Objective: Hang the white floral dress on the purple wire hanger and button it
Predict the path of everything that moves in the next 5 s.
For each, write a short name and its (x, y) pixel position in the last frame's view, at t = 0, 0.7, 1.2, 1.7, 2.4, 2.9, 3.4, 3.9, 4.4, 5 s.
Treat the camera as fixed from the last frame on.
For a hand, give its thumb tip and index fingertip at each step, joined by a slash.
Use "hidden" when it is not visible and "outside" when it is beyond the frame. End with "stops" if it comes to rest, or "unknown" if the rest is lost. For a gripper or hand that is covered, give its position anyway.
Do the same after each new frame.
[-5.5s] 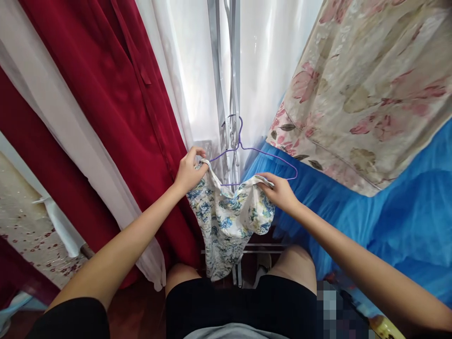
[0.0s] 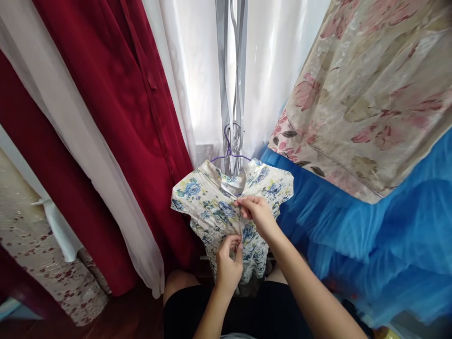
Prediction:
white floral dress: (230, 218) (235, 214) (238, 215) (237, 215) (244, 256) (285, 289) (245, 228) (241, 224) (237, 208) (235, 216)
left hand: (241, 243)/(242, 240) (234, 232)/(235, 225) (233, 174)/(233, 176) (183, 184)/(182, 189) (246, 225)/(253, 225) (274, 280)/(275, 274) (225, 222)/(227, 231) (191, 224)/(199, 226) (188, 161)/(194, 159) (200, 167)/(198, 164)
right hand: (237, 199)/(236, 208) (240, 187)/(238, 196) (237, 185)/(237, 195) (230, 207)/(231, 217) (251, 242)/(240, 244) (290, 256)/(302, 256) (254, 171)/(256, 170) (258, 175)/(253, 174) (256, 170)/(256, 168) (288, 172)/(282, 185)

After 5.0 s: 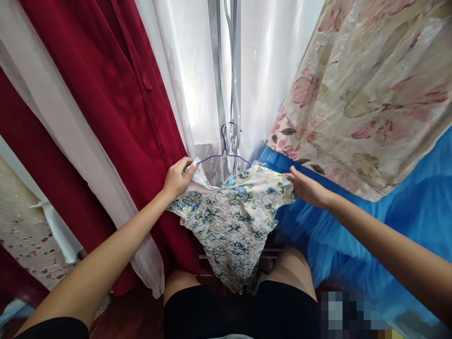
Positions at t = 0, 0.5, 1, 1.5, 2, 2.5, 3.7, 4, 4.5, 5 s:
white floral dress: (233, 217) (229, 220) (157, 276) (214, 251) (225, 227) (230, 224) (252, 222) (248, 220) (245, 217) (249, 218)
purple wire hanger: (225, 166) (197, 154) (159, 209) (248, 186) (237, 159) (241, 166) stops
left hand: (197, 167)/(196, 164) (192, 153)/(186, 167) (220, 157)/(222, 150) (253, 174)/(253, 164) (176, 202)/(195, 196) (225, 252)/(221, 242) (258, 254)/(258, 257) (257, 258)/(262, 256) (251, 261)/(255, 261) (247, 174)/(250, 176)
right hand: (286, 171)/(281, 184) (266, 150)/(265, 171) (234, 216)/(233, 168) (278, 212)/(287, 172) (270, 186)/(272, 157) (263, 212)/(252, 210) (258, 251)/(258, 267) (256, 213)/(253, 225) (250, 165)/(248, 176) (251, 174)/(251, 185)

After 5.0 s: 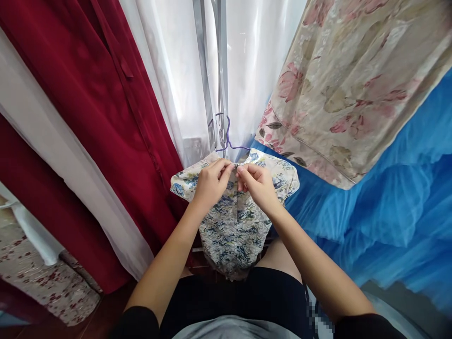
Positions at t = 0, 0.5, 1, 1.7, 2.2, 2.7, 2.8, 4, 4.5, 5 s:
white floral dress: (234, 209) (230, 197) (243, 212) (234, 262) (247, 263) (221, 208) (217, 203) (239, 208) (227, 212) (227, 212)
left hand: (233, 166)/(236, 168) (165, 158)/(167, 168) (200, 202)/(200, 207) (242, 223)/(246, 230) (216, 286)/(217, 280) (180, 189)/(178, 184) (183, 177)/(185, 176) (178, 171)/(180, 169) (175, 171)/(175, 168) (171, 179)/(174, 175)
right hand: (237, 167)/(237, 178) (230, 194)/(237, 206) (259, 210)/(260, 219) (248, 231)/(225, 239) (260, 237)/(256, 233) (241, 176)/(244, 181) (238, 178)/(246, 187) (280, 158)/(275, 166) unknown

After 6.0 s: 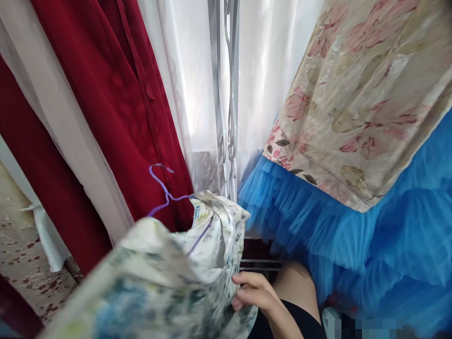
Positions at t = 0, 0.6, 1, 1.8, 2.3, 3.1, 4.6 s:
white floral dress: (173, 282) (203, 247) (215, 233) (233, 229) (231, 222) (229, 216) (241, 261)
right hand: (263, 320)/(234, 283) (258, 297)/(244, 300) (238, 259)/(237, 264) (228, 251)/(228, 269) (231, 173)/(228, 184) (230, 209)/(232, 223) (265, 252)/(267, 269)

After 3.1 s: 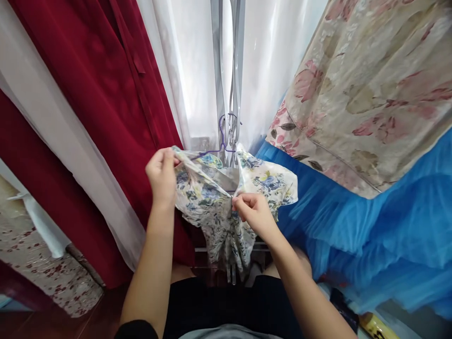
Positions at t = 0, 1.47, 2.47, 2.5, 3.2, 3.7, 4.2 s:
white floral dress: (232, 205) (243, 248) (245, 266) (250, 268) (246, 213) (234, 212) (235, 214)
right hand: (232, 197)/(235, 212) (267, 239)/(269, 255) (249, 259)/(246, 253) (255, 255)/(251, 249) (251, 157)/(255, 166) (251, 160)/(253, 167) (273, 165)/(262, 177)

